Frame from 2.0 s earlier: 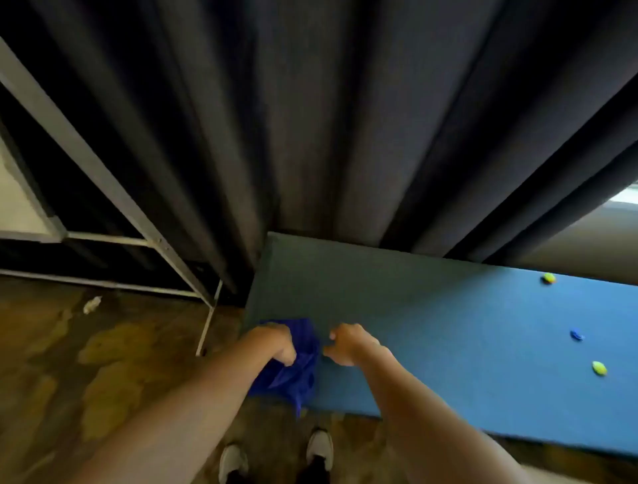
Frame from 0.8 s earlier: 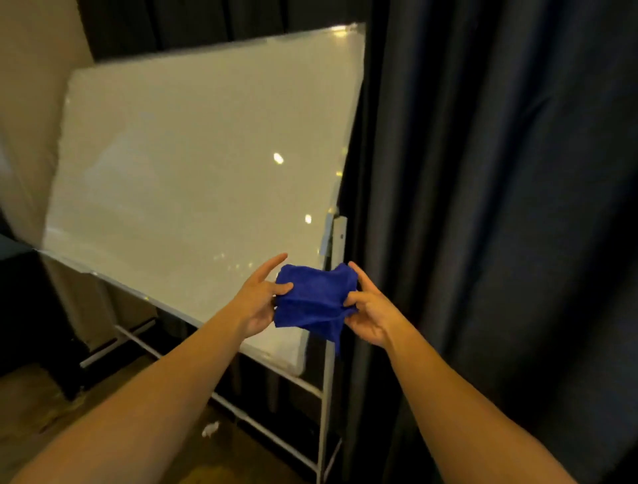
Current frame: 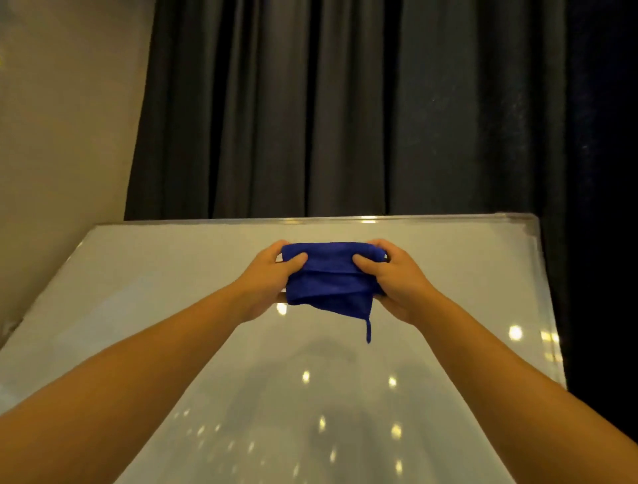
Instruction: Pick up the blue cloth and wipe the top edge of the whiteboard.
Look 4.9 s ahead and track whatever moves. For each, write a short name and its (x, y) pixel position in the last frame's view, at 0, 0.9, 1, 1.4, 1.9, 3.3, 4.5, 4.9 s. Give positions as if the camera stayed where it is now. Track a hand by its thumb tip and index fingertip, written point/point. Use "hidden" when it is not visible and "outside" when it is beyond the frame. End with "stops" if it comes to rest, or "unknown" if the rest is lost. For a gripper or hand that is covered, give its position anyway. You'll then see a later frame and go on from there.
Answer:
blue cloth: (333, 276) (297, 213) (289, 213) (301, 218) (311, 223) (299, 231) (485, 225) (476, 220)
left hand: (308, 256)/(308, 252) (273, 216)/(286, 211) (275, 222)/(284, 214) (284, 229)/(284, 214) (292, 235)/(292, 218) (289, 250)/(284, 222) (403, 273)/(382, 233) (412, 272)/(388, 235)
right hand: (355, 258)/(354, 250) (314, 223)/(312, 216) (293, 218)/(301, 213) (282, 233)/(293, 206) (299, 238)/(302, 213) (289, 238)/(294, 219) (462, 222)/(477, 204) (444, 217)/(467, 202)

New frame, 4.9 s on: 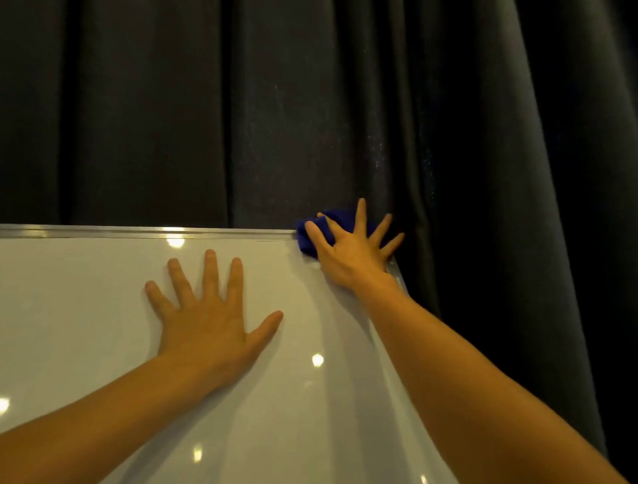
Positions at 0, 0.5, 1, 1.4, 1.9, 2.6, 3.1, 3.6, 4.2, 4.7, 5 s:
blue cloth: (341, 233) (346, 232) (350, 235) (361, 261) (405, 383) outside outside outside hidden outside outside
left hand: (277, 312)/(229, 253) (288, 309)/(236, 250) (313, 316)/(264, 255) (358, 348)/(316, 279) (402, 463)/(375, 334) outside outside outside outside outside outside
right hand: (308, 226)/(326, 210) (316, 219)/(327, 202) (326, 227)/(336, 210) (359, 247)/(374, 232) (394, 372)/(416, 346) outside outside outside unknown

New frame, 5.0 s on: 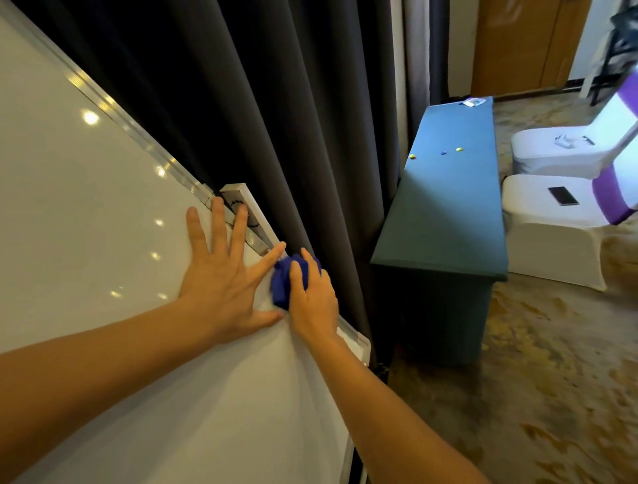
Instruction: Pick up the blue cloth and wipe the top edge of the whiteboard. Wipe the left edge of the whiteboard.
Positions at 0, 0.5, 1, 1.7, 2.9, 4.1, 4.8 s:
blue cloth: (292, 280) (327, 302) (387, 342) (419, 354) (407, 385) (373, 445) outside
left hand: (292, 308)/(284, 232) (304, 307)/(299, 229) (321, 304)/(312, 228) (458, 431)/(432, 413) (408, 471)/(373, 398) (359, 397)/(375, 417) (346, 401)/(363, 412)
right hand: (291, 267)/(301, 250) (328, 289)/(325, 291) (378, 327)/(368, 340) (401, 333)/(396, 354) (438, 373)/(418, 408) (383, 422)/(388, 473) outside

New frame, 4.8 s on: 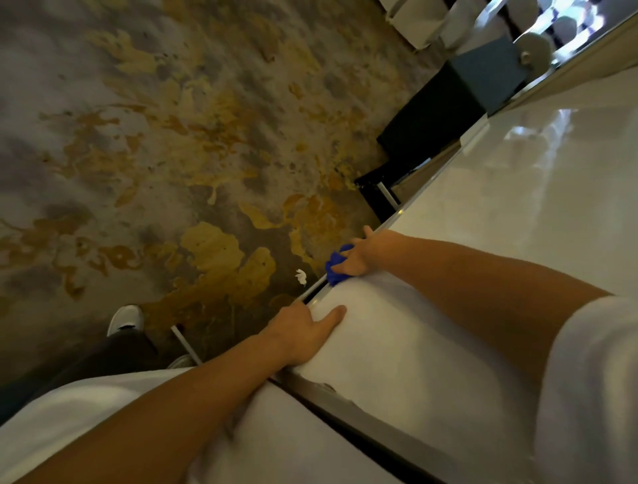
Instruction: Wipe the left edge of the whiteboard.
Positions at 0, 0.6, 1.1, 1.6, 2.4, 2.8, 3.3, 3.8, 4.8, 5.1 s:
blue cloth: (340, 264) (324, 272) (348, 241) (398, 197) (443, 155) (449, 147) (454, 142) (473, 131) (494, 114) (491, 117)
left hand: (342, 306)/(304, 314) (350, 283)/(312, 284) (373, 247)/(349, 265) (401, 225)/(369, 247) (445, 177)/(421, 195) (452, 168)/(433, 178) (466, 154)/(450, 164) (466, 126)/(462, 149) (487, 111)/(492, 130) (489, 108)/(492, 127)
right hand: (331, 268)/(345, 251) (317, 274)/(325, 260) (333, 247)/(334, 245) (383, 198)/(383, 195) (434, 156)/(431, 157) (441, 146)/(441, 149) (449, 140)/(446, 143) (470, 133)/(472, 122) (491, 116)/(497, 108) (483, 122)/(493, 113)

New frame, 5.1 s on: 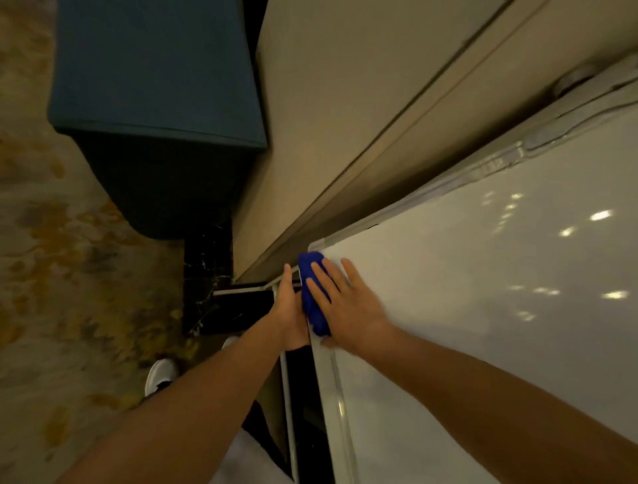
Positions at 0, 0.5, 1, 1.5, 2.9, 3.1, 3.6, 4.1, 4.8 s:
blue cloth: (315, 292) (311, 268) (394, 202) (434, 186) outside outside outside hidden hidden
left hand: (292, 266)/(330, 288) (303, 228)/(322, 248) (335, 222)/(337, 241) (352, 220)/(331, 244) outside outside outside outside outside
right hand: (316, 329)/(310, 272) (314, 269)/(302, 239) (389, 227)/(387, 189) (389, 222)/(430, 178) outside outside outside unknown

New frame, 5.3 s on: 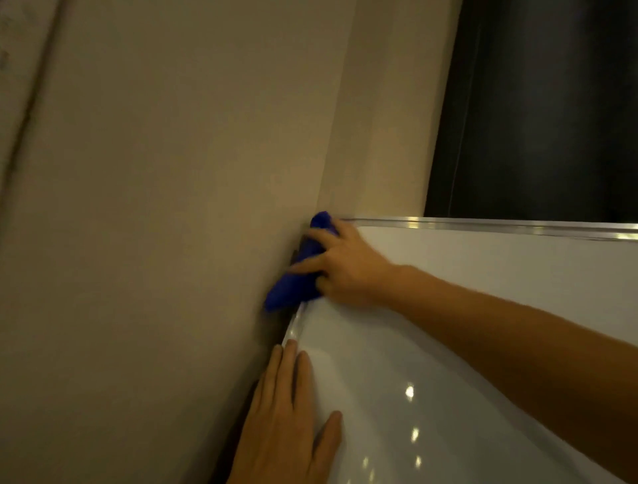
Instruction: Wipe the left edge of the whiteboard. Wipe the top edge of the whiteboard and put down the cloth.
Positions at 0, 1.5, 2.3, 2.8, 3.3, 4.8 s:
blue cloth: (304, 266) (530, 211) outside outside outside hidden
left hand: (334, 420)/(298, 380) (582, 261)/(506, 204) outside outside outside unknown
right hand: (310, 277)/(285, 259) (546, 231)/(520, 211) outside outside outside unknown

